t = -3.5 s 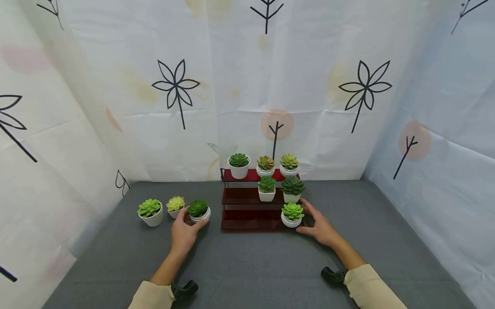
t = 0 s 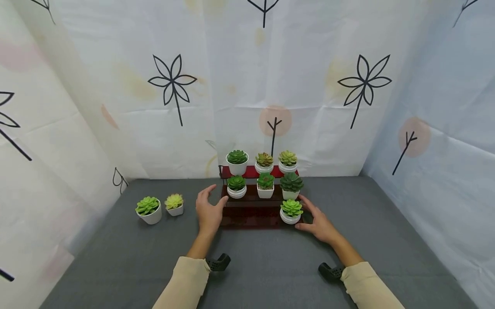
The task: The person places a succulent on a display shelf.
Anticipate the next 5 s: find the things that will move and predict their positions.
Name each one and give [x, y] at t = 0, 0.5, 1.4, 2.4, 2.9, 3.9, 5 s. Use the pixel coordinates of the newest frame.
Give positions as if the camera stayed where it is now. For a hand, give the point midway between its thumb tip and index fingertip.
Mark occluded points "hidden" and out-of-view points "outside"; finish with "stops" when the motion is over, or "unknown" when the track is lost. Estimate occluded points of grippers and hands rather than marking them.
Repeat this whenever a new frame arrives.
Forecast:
pale yellow-green succulent in square white pot: [174, 204] [174, 204] [174, 205] [176, 204] [179, 204] [186, 208] [199, 215]
left hand: [219, 192] [192, 198] [171, 210] [173, 205] [176, 205] [181, 211] [196, 216]

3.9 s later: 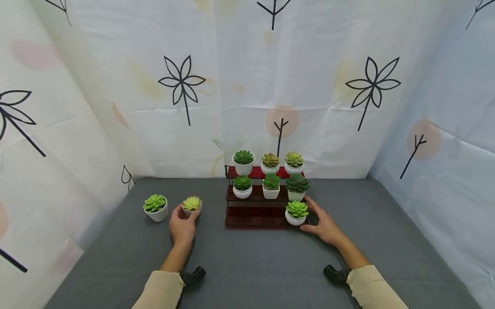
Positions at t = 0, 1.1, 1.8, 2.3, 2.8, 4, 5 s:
pale yellow-green succulent in square white pot: [192, 207] [205, 213] [217, 214] [221, 213] [228, 213] [247, 213] [261, 212]
left hand: [187, 209] [202, 215] [212, 215] [217, 215] [223, 214] [240, 215] [255, 214]

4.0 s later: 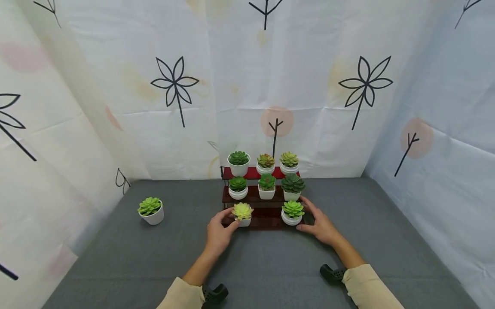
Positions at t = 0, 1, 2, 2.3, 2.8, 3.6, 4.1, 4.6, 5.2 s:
pale yellow-green succulent in square white pot: [243, 214] [257, 213] [266, 212] stops
left hand: [236, 216] [251, 215] [260, 214] [257, 212] [243, 205] [211, 193] [189, 191] [165, 193] [146, 198]

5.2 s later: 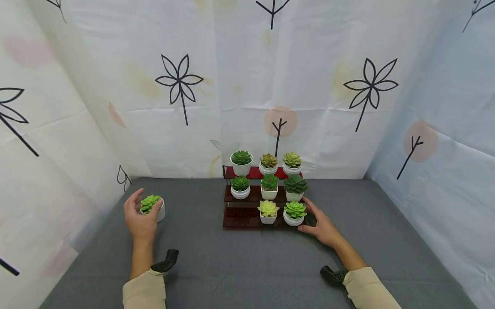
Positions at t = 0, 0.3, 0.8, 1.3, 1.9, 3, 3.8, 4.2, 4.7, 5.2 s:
bright green succulent in large round white pot: [152, 208] [152, 208] [152, 208] [152, 208] [153, 208] [153, 208] [161, 200] [172, 196] [193, 196] [208, 200]
left hand: [148, 196] [143, 200] [141, 205] [143, 209] [145, 208] [145, 208] [154, 198] [164, 194] [188, 194] [203, 199]

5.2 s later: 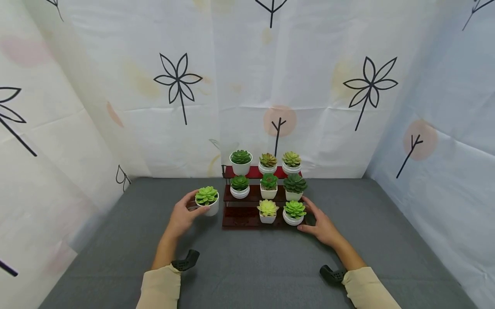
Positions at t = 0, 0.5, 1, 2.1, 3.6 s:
bright green succulent in large round white pot: [207, 200] [220, 206] [226, 209] [235, 209] [240, 211]
left hand: [202, 199] [215, 204] [223, 208] [231, 208] [235, 209]

